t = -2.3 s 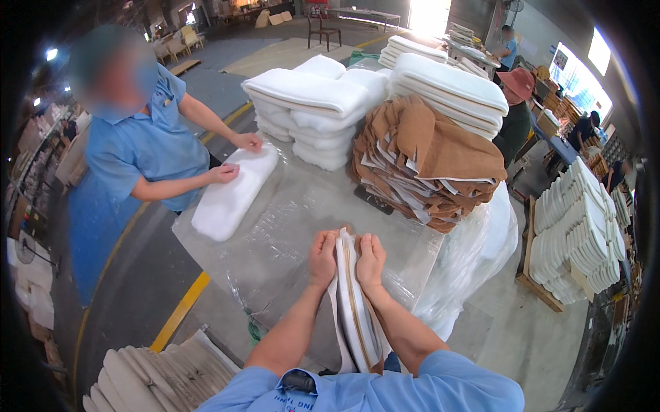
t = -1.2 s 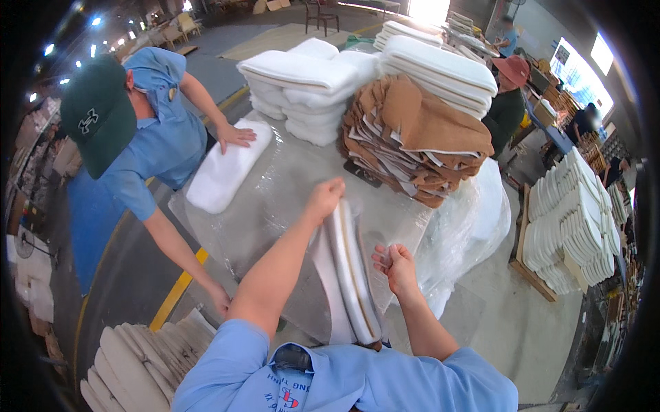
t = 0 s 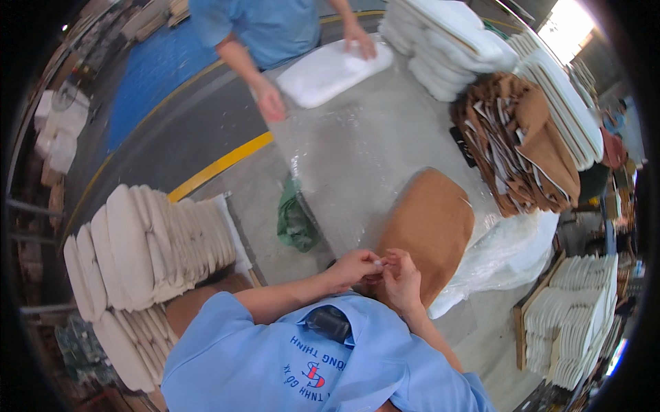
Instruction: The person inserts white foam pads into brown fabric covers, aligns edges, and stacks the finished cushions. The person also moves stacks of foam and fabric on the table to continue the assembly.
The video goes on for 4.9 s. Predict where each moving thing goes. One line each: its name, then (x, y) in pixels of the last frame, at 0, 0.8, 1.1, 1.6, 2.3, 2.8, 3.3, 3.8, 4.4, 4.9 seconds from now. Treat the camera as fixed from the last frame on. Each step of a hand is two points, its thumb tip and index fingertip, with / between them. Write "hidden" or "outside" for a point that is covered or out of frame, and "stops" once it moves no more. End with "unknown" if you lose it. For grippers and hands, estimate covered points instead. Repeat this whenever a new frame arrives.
brown fabric-covered cushion: (425, 237) (424, 241) (424, 238) (430, 232) (409, 222) (410, 222) (410, 221) (409, 219) (418, 222) (374, 288)
left hand: (381, 263)/(385, 263) (298, 196)/(299, 200) (307, 213)/(305, 220) (295, 229)/(289, 231) (326, 193)/(320, 188) (356, 243)/(346, 228) (356, 234)/(350, 228) (361, 234)/(354, 223) (381, 251)/(364, 244) (341, 316)/(301, 298)
right hand: (384, 272)/(390, 253) (440, 284)/(454, 277) (425, 283)/(430, 275) (435, 258)/(447, 250) (422, 260)/(432, 247) (373, 211)/(398, 192) (437, 228)/(461, 214) (369, 236)/(380, 209) (451, 187)/(460, 170) (399, 231)/(391, 206)

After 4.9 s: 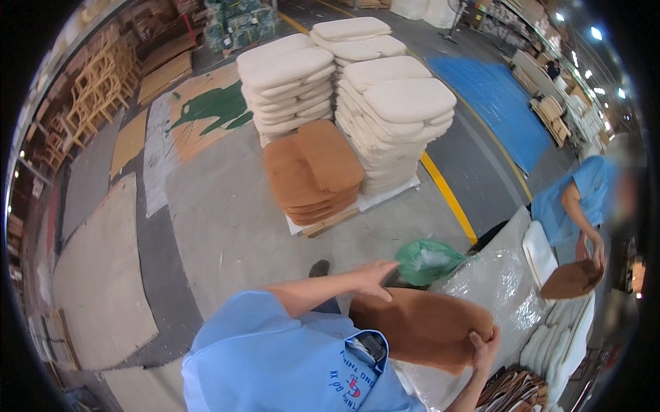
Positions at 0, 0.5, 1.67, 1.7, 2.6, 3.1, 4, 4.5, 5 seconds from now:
brown fabric-covered cushion: (423, 328) (323, 200) (294, 167) (294, 165) (299, 160) (320, 152) hidden hidden hidden
left hand: (386, 303)/(398, 266) (314, 205)/(318, 200) (286, 179)/(273, 174) (286, 179)/(274, 173) (292, 169)/(284, 169) (336, 193)/(336, 193) (450, 302)/(447, 291) (453, 303)/(447, 293) (439, 285)/(433, 279)
right hand: (469, 337)/(482, 327) (386, 174)/(390, 164) (349, 189)/(362, 194) (350, 189)/(363, 194) (354, 191)/(369, 197) (350, 321)/(346, 328) unknown

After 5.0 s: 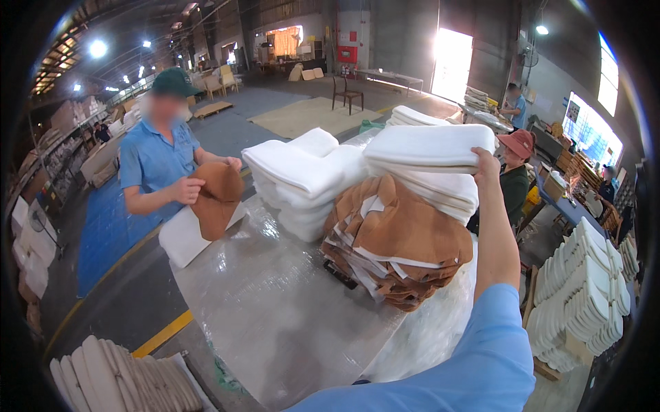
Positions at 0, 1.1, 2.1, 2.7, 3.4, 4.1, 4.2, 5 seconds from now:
white foam pad: (429, 145) (299, 368) (300, 372) (294, 369) (296, 373) (291, 367) (292, 360) (306, 338)
left hand: (243, 386)/(242, 385) (224, 362)/(231, 363) (223, 342)/(234, 349) (212, 349)/(213, 345) (287, 387)/(293, 368) (287, 379)/(287, 358) (288, 369)/(287, 346) (299, 381)/(293, 361)
right hand: (471, 143)/(474, 146) (359, 379)/(364, 367) (361, 341)/(359, 348) (372, 359)/(361, 364) (398, 257)/(402, 249) (382, 267)/(384, 264) (379, 299)/(380, 293) (439, 369)/(436, 367)

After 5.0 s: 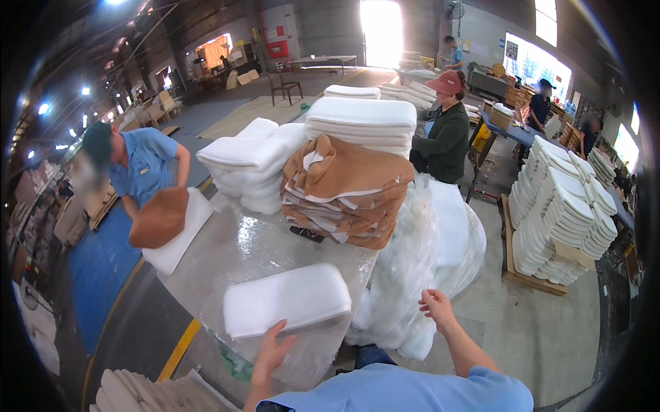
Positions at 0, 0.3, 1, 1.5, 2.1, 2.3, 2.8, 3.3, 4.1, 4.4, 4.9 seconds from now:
white foam pad: (362, 111) (362, 111) (363, 115) (347, 92) (288, 112) (269, 124) (265, 122) (260, 113) (245, 118) stops
left hand: (294, 336)/(284, 320) (272, 265)/(263, 250) (318, 113)/(303, 126) (295, 92)/(285, 97) (264, 138)/(246, 136) (260, 216)/(245, 215) (263, 243)/(251, 242) (274, 258)/(259, 256) (271, 239)/(261, 235) (293, 147)/(286, 144) (311, 134)/(305, 134)
right hand: (423, 291)/(422, 292) (447, 175)/(439, 181) (406, 109)/(403, 121) (403, 101)/(402, 106) (303, 116)/(312, 115) (290, 123)/(302, 124) (292, 123)/(297, 121) (282, 109)/(291, 99) (324, 72)/(335, 67) (405, 120)/(411, 124) (399, 131)/(401, 130)

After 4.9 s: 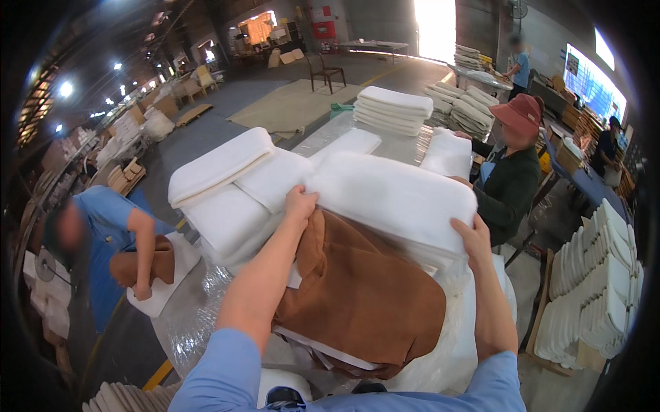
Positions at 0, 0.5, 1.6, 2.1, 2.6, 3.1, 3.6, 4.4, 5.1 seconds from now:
white foam pad: (390, 201) (344, 150) (255, 192) (262, 199) (244, 204) stops
white foam pad: hidden (447, 218) (447, 218) (447, 218) (402, 214) (404, 202) (351, 117) (271, 147) (271, 147)
white foam pad: hidden hidden hidden hidden hidden hidden (376, 214) (402, 220) (425, 133)
left hand: (321, 192)/(315, 188) (238, 102)/(229, 97) (179, 195)/(184, 201) (196, 203)/(204, 205) (194, 300)/(196, 296) (201, 335)/(205, 329) (191, 372)/(191, 366) (213, 363)/(216, 355) (255, 326)/(256, 308)
right hand: (455, 221)/(460, 213) (364, 235)/(378, 214) (309, 150)/(313, 149) (311, 144)/(329, 138) (459, 216)/(468, 231) (451, 207)/(459, 195) (413, 131)/(413, 124) (451, 224)/(455, 233) (509, 112)/(499, 92)

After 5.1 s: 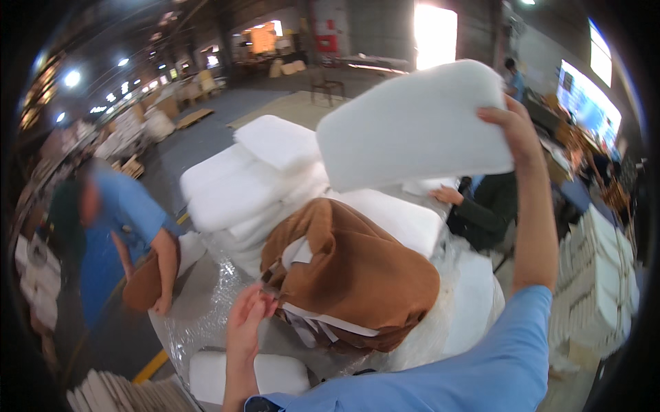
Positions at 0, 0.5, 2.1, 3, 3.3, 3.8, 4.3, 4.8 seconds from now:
white foam pad: (412, 126) (302, 206) (220, 187) stops
white foam pad: (390, 214) (390, 214) (382, 198) (251, 123) (234, 145) stops
white foam pad: hidden hidden (355, 205) (355, 205) (355, 205) (377, 222) (385, 207) (390, 131)
left hand: (258, 300)/(258, 285) (242, 288)/(251, 269) (211, 327)/(211, 316) (200, 358)/(198, 349) (206, 355)/(204, 347) (223, 335)/(224, 326) (229, 352)/(231, 342) (229, 355)/(231, 346)
right hand: (478, 113)/(472, 98) (337, 79)/(333, 79) (422, 199)/(430, 190) (312, 95)/(312, 95) (328, 103)/(339, 111) (418, 233)/(426, 246) (413, 210)/(417, 205) (425, 142)/(441, 139)

